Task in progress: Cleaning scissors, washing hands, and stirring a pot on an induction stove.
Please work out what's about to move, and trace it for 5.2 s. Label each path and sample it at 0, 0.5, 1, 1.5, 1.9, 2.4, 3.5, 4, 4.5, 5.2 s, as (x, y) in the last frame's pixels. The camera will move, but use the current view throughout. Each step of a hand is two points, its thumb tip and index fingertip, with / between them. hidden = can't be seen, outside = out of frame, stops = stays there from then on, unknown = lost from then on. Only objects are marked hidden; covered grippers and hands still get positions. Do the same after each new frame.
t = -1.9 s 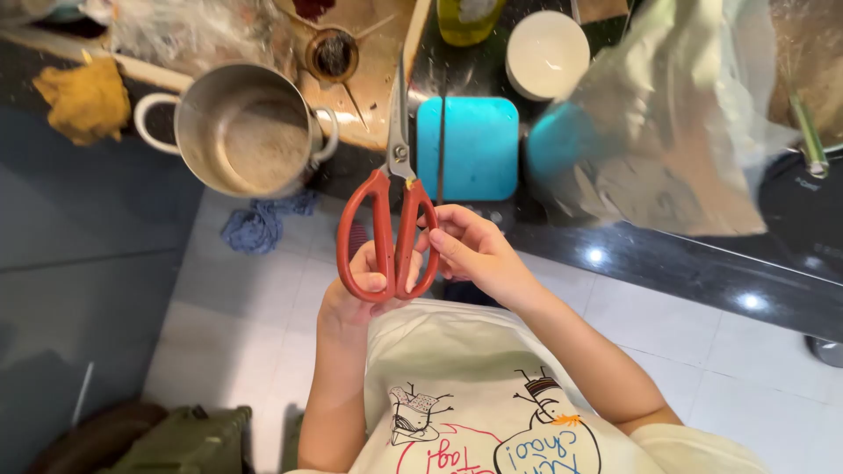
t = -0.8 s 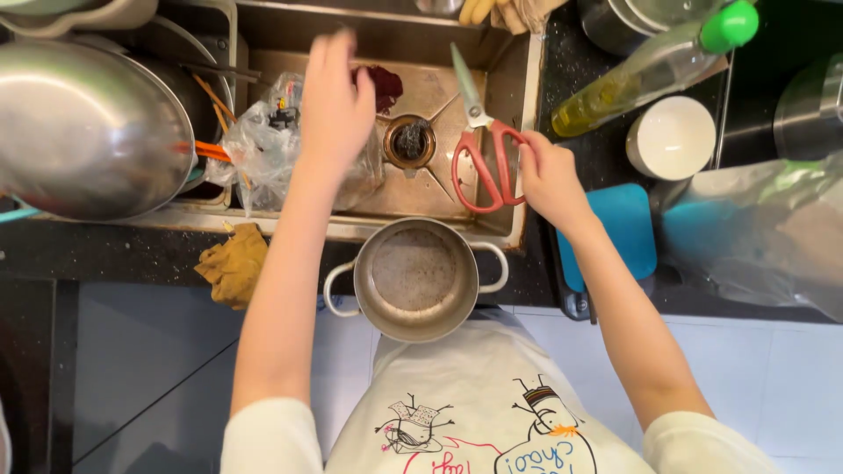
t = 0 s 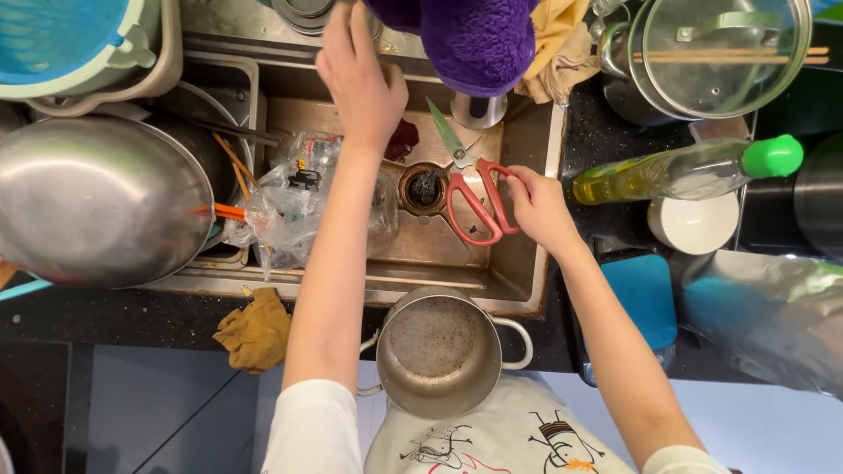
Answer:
red-handled kitchen scissors: (470, 178) (456, 162) (455, 171) (458, 167) (455, 150) (455, 145) (453, 116) (450, 112) (436, 129) (452, 123)
metal faucet lever: (353, 11) (343, 54) (343, 54) hidden hidden hidden hidden hidden hidden hidden
left hand: (381, 64)/(361, 6) (434, 175)/(425, 178) (430, 205)/(432, 209) (428, 192)/(432, 200) (402, 144)/(413, 166) (390, 92)/(410, 102) (387, 42)/(387, 56) (376, 44)/(365, 71) (370, 58)/(372, 71) (375, 93)/(380, 102)
right hand: (510, 178)/(504, 171) (498, 161)/(491, 154) (502, 169)/(496, 164) (506, 163)/(499, 163) (508, 155)/(498, 163) (509, 149)/(495, 165) (505, 137)/(508, 152) (505, 134)/(507, 149) (535, 90)/(482, 139) (553, 102)/(542, 121)

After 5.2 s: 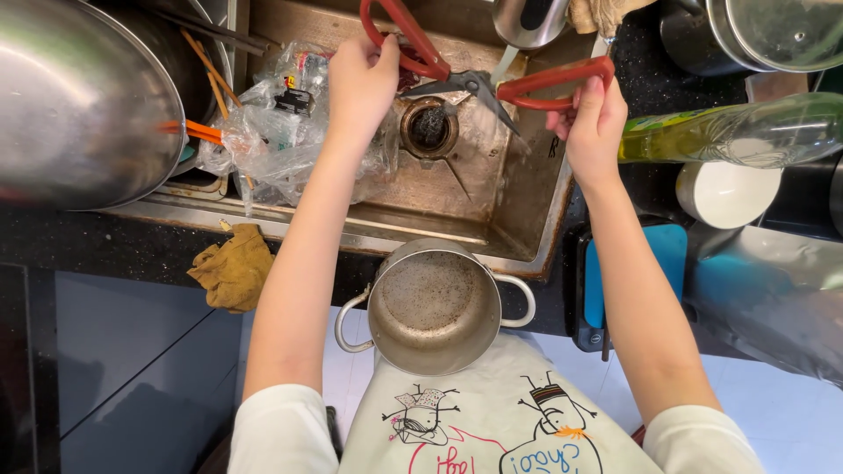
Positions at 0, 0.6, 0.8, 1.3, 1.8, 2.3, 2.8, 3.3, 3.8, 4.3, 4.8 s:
red-handled kitchen scissors: (477, 84) (489, 94) (493, 100) (490, 110) (488, 115) (490, 114) (493, 110) (496, 108) stops
left hand: (391, 35)/(395, 47) (482, 102)/(483, 69) (484, 107)/(490, 94) (477, 111)/(478, 114) (488, 103)/(485, 102) (481, 102)/(491, 104) (482, 107)/(482, 110) (485, 103)/(485, 105) (488, 106)/(491, 100) (487, 106)/(484, 106) (506, 92)/(506, 88)
right hand: (597, 76)/(578, 95) (593, 79)/(574, 94) (589, 81)/(569, 91) (580, 85)/(562, 94) (568, 90)/(551, 88) (574, 93)/(556, 92) (579, 94)/(562, 90) (580, 97)/(562, 91) (579, 100)/(563, 95) (578, 102)/(563, 97) (568, 102)/(558, 116)

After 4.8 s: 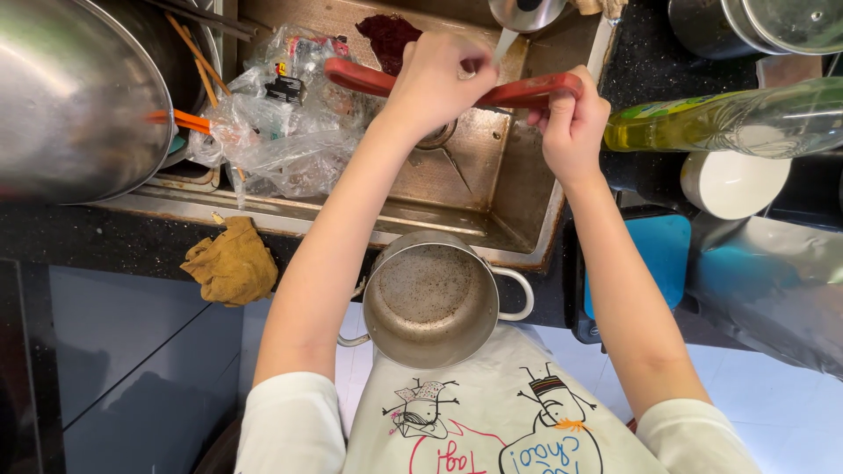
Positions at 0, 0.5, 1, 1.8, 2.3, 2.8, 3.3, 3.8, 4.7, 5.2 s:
red-handled kitchen scissors: (487, 97) (485, 93) (476, 97) (473, 103) (457, 117) (424, 110) (215, 52) (145, 95) (191, 114) (191, 114)
yellow dish soap bottle with green cap: (732, 121) (732, 121) (732, 121) (732, 121) (732, 121) (732, 121) (732, 121) (732, 121) (732, 121) (758, 61)
left hand: (493, 75)/(493, 71) (471, 90)/(470, 93) (475, 33)/(454, 56) (468, 44)/(445, 61) outside (384, 69)/(390, 27) (257, 80)/outside (208, 150)/(165, 94) (387, 143)/(378, 100) (677, 76)/(693, 21)
right hand: (557, 82)/(548, 96) (566, 79)/(552, 89) (556, 90)/(541, 91) (548, 101)/(536, 94) (540, 123)/(528, 121) (514, 108)/(506, 111) (326, 38)/(327, 44) (232, 79)/(237, 61) (581, 140)/(597, 124) (593, 73)/(713, 29)

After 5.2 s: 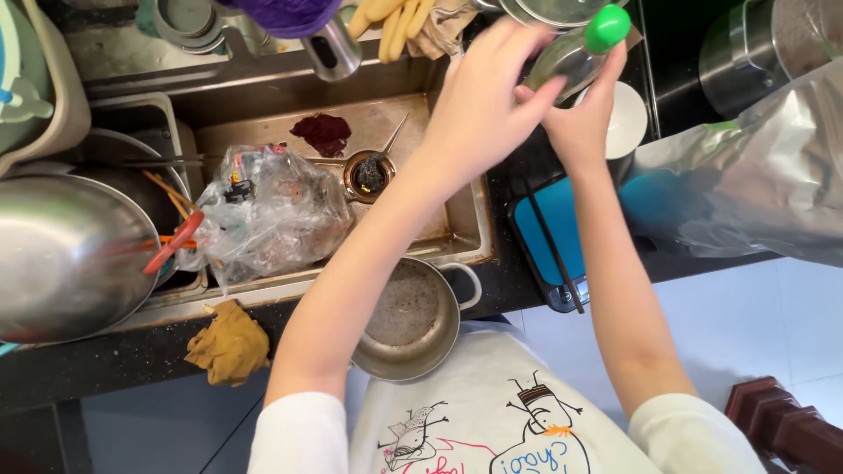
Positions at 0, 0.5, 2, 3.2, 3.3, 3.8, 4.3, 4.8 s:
yellow dish soap bottle with green cap: (566, 63) (552, 99) (569, 86) (570, 94) (565, 97) (573, 81) (599, 78) (583, 79)
left hand: (556, 83)/(547, 40) (575, 47)/outside (398, 128)/(415, 127) (414, 136)/(425, 134) (414, 135)/(424, 132) (417, 133)/(424, 137) (418, 143)/(421, 136) (416, 141)/(420, 135)
right hand: (520, 95)/(610, 30) (496, 102)/(573, 46) (522, 143)/(445, 70) (520, 146)/(459, 80) (519, 151)/(455, 80) (539, 126)/(567, 37) (566, 95)/(694, 55) (591, 68)/(660, 3)

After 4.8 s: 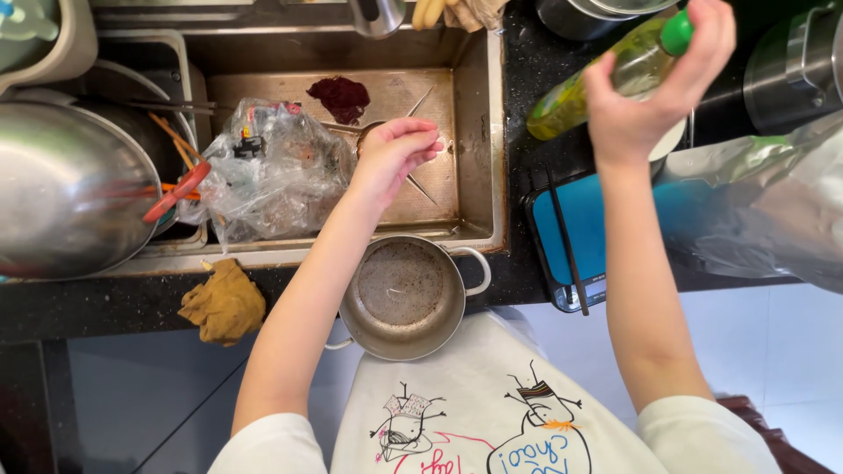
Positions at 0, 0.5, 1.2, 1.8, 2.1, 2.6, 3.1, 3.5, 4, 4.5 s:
yellow dish soap bottle with green cap: (609, 79) (589, 114) stops
left hand: (429, 132)/(433, 127) (456, 171)/(464, 143) (356, 87)/(367, 84) (382, 104)/(391, 94) (433, 106)/(443, 108) (418, 110)/(442, 122) (415, 109)/(435, 110) (399, 109)/(407, 96) (383, 125)/(386, 136) (441, 116)/(450, 123)
right hand: (618, 68)/(702, 4) (438, 144)/(479, 76) (430, 111)/(408, 112) (423, 105)/(413, 98) (429, 112)/(418, 118) (429, 117)/(407, 128) (417, 92)/(413, 111) (411, 124)/(403, 117) (409, 104)/(401, 105) (482, 123)/(469, 130)

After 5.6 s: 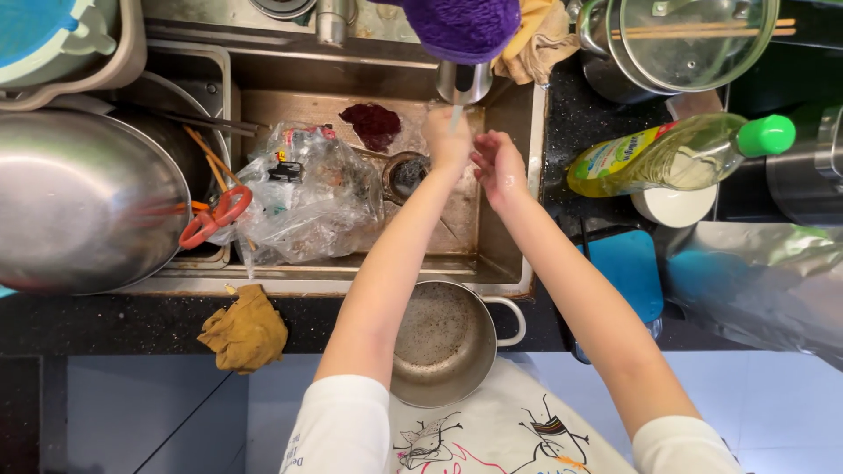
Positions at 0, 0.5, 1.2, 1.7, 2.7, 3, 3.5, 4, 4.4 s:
beige cloth: (543, 50) (543, 50) (543, 50) (543, 50) (540, 54) (540, 83) (504, 132) (486, 134) (521, 102)
metal faucet lever: (332, 24) (332, 24) (332, 24) outside (334, 2) stops
left hand: (461, 112)/(466, 123) (444, 116)/(463, 123) (455, 114)/(461, 120) (413, 30)/outside (441, 118)/(436, 95) (451, 99)/(446, 93) (480, 103)/(488, 109) (476, 90)/(479, 116) (486, 79)/(451, 71)
right hand: (494, 131)/(485, 139) (462, 108)/(451, 114) (478, 129)/(467, 131) (489, 120)/(488, 112) (558, 39)/(561, 34) (571, 87)/(570, 81) (526, 114)/(526, 111) (490, 110)/(486, 134) (535, 101)/(543, 106)

